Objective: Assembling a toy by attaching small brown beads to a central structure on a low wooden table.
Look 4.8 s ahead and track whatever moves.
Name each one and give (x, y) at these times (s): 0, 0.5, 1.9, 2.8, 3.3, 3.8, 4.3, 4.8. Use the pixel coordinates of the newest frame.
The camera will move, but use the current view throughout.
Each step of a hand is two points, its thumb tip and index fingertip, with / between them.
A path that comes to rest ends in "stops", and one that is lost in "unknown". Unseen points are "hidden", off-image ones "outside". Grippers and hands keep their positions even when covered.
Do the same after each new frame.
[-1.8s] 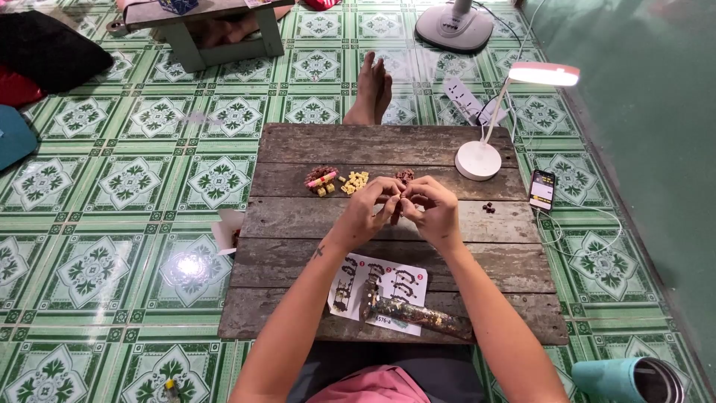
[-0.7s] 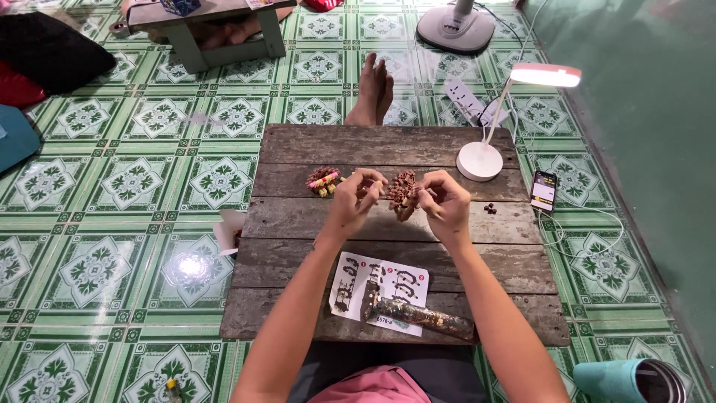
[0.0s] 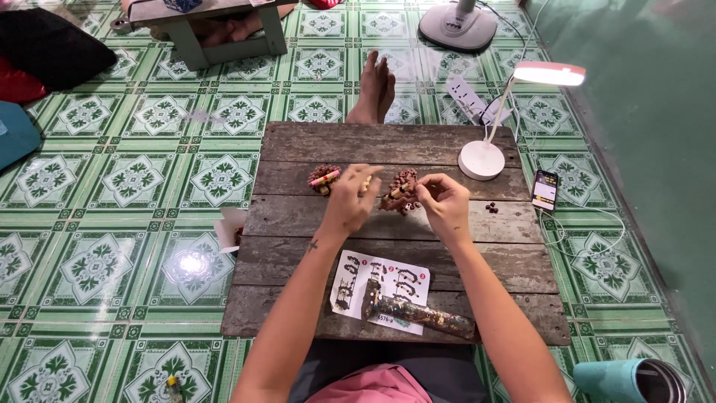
brown toy ring with yellow and black axle: (398, 199) (402, 199) (402, 191) (401, 192) (405, 192) (415, 193) (417, 198) (414, 199)
left hand: (378, 180)/(382, 170) (397, 193)/(399, 185) (399, 200)/(396, 193) (402, 206)/(394, 190) (388, 186)/(383, 159) (397, 189)/(396, 174) (398, 193)/(396, 183) (392, 193)/(392, 186)
right hand: (416, 185)/(418, 183) (403, 193)/(406, 194) (402, 194)/(402, 180) (403, 194)/(403, 180) (419, 193)/(415, 183) (398, 195)/(402, 181) (396, 195)/(398, 185) (397, 196)/(396, 189)

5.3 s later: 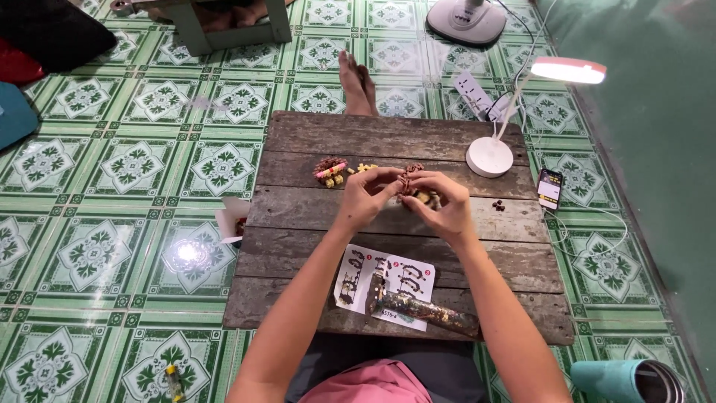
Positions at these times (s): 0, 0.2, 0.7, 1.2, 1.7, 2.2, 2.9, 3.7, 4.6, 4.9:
brown toy ring with yellow and black axle: (420, 197) (417, 193) (403, 202) (402, 209) (411, 199) (407, 193) (413, 196) (418, 188) (411, 190) (410, 185)
left hand: (404, 183)/(403, 169) (408, 188)/(406, 175) (401, 191)/(404, 189) (403, 197)/(403, 194) (376, 176)/(378, 171) (412, 202)/(414, 178) (415, 197)/(416, 181) (409, 195)/(408, 172) (402, 190)/(403, 182) (405, 192)/(404, 182)
right hand: (402, 196)/(409, 186) (401, 197)/(405, 180) (407, 196)/(408, 188) (407, 197)/(409, 187) (424, 183)/(422, 176) (418, 184)/(421, 169) (417, 187)/(416, 184) (419, 182)/(419, 171) (412, 188)/(415, 166) (408, 190)/(415, 164)

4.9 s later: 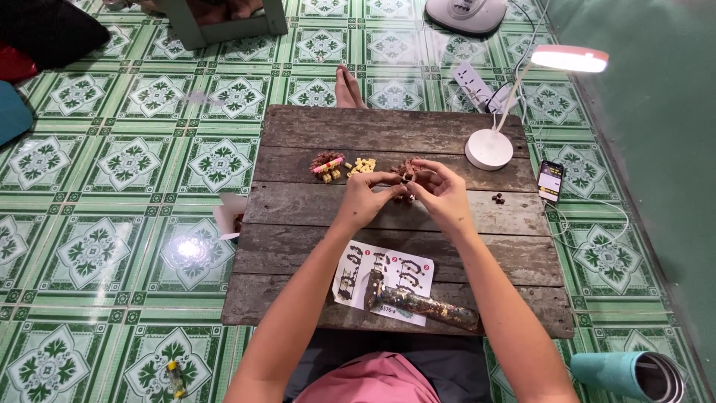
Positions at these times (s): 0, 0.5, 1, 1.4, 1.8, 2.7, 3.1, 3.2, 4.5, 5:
brown toy ring with yellow and black axle: (408, 179) (409, 182) (410, 181) (401, 185) (405, 188) (407, 191) (406, 192) (404, 192) (397, 225) (397, 225)
left hand: (404, 187)/(402, 176) (406, 191)/(411, 183) (405, 188)/(404, 181) (400, 184)/(396, 178) (411, 190)/(398, 169) (399, 177)/(405, 174) (400, 177)/(405, 175) (403, 178)/(408, 168) (407, 190)/(413, 190) (408, 198)/(411, 200)
right hand: (406, 184)/(413, 158) (407, 190)/(408, 165) (414, 184)/(413, 162) (482, 175)/(483, 174) (466, 178)/(473, 171) (412, 188)/(412, 182) (412, 191)/(411, 185) (409, 190)/(410, 183) (415, 193)/(412, 189) (450, 180)/(448, 176)

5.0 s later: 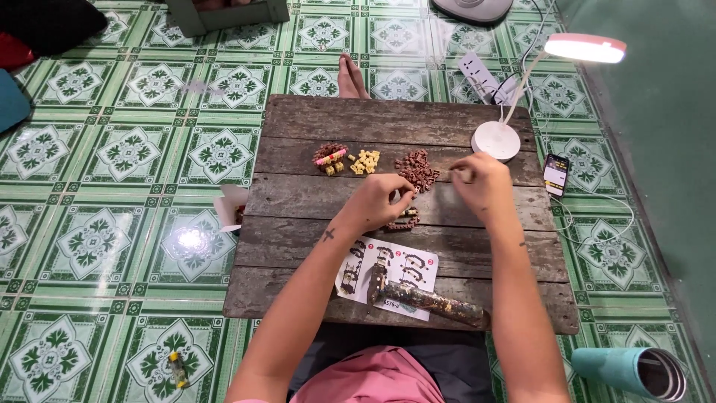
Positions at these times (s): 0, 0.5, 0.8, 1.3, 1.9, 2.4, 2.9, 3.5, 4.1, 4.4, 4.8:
brown toy ring with yellow and black axle: (402, 219) (402, 219) (393, 219) (412, 189) (412, 187) (415, 180) (413, 184) (418, 183) (420, 178) (416, 172) (420, 177)
left hand: (412, 192)/(415, 193) (401, 182)/(405, 184) (393, 170)/(398, 174) (389, 169)/(399, 164) (409, 185)/(409, 180) (409, 183)/(408, 173) (410, 185)/(410, 177) (413, 195)/(412, 187) (417, 193)/(413, 170) (416, 192)/(408, 150) (414, 193)/(418, 154)
right hand: (454, 173)/(453, 169) (458, 173)/(457, 167) (404, 218)/(405, 206) (411, 187)/(409, 180) (415, 184)/(413, 179) (414, 181)/(412, 176) (415, 186)/(415, 180) (410, 193)/(417, 187) (413, 188)/(419, 183) (417, 182)/(419, 158) (416, 185)/(417, 158)

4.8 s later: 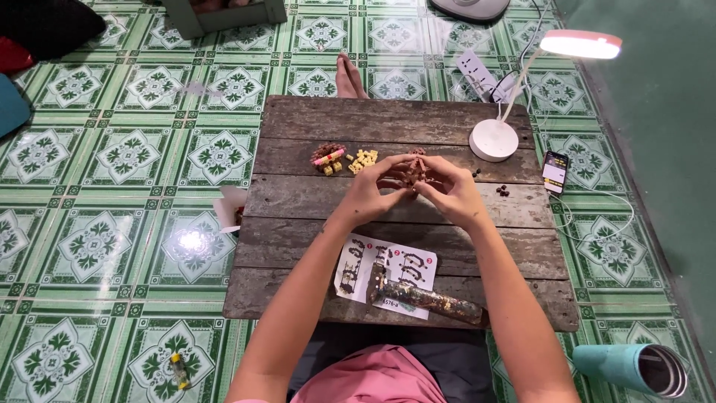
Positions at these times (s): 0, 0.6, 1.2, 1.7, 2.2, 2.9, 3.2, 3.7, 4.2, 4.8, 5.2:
brown toy ring with yellow and black axle: (417, 176) (409, 208) (404, 226) stops
brown toy ring with yellow connectors: (399, 175) (376, 164) (392, 176) (402, 185) (402, 179) (392, 174) (378, 181) (363, 178) (365, 181) (393, 194) (409, 188)
left hand: (412, 192)/(416, 153) (383, 162)/(388, 140) (397, 173)/(397, 149) (402, 177)/(408, 159) (397, 175)/(396, 162) (379, 165)/(381, 158) (375, 173)/(377, 166) (351, 168)/(355, 167) (352, 171)/(355, 163) (384, 183)/(385, 172) (396, 174)/(402, 168)
right hand: (414, 184)/(415, 156) (393, 229)/(397, 203) (410, 179)/(408, 168) (407, 184)/(402, 180) (409, 180)/(405, 175) (399, 166)/(402, 158) (382, 178)/(383, 170) (364, 172)/(370, 162) (370, 161)/(367, 154) (395, 198)/(394, 198) (436, 179)/(430, 169)

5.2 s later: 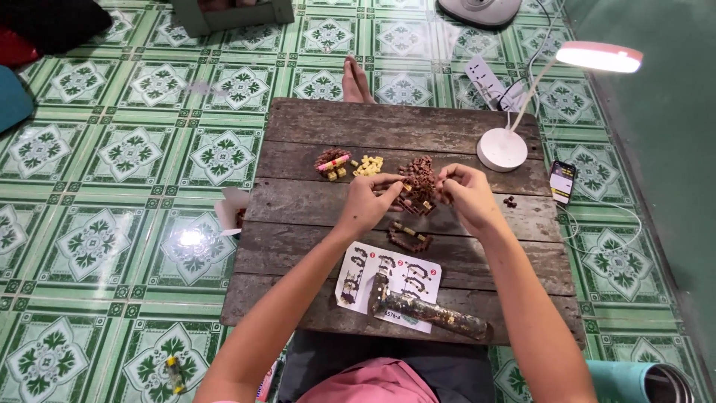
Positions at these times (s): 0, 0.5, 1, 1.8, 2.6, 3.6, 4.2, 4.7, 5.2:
brown toy ring with yellow connectors: (415, 198) (415, 206) (410, 203) (410, 203) (409, 210) (366, 180) (407, 192) (423, 195) (413, 201)
left hand: (403, 184)/(409, 178) (401, 194)/(406, 183) (395, 191)/(400, 182) (403, 194)/(406, 185) (398, 191)/(403, 183) (356, 158)/(359, 154) (394, 177)/(400, 166) (423, 174)/(429, 165) (415, 178)/(417, 172)
right hand: (443, 190)/(437, 179) (502, 173)/(484, 164) (481, 176)/(485, 172) (409, 198)/(410, 193) (403, 204)/(404, 203) (375, 168)/(373, 164) (406, 178)/(403, 175) (427, 180)/(425, 178) (418, 181)/(416, 184)

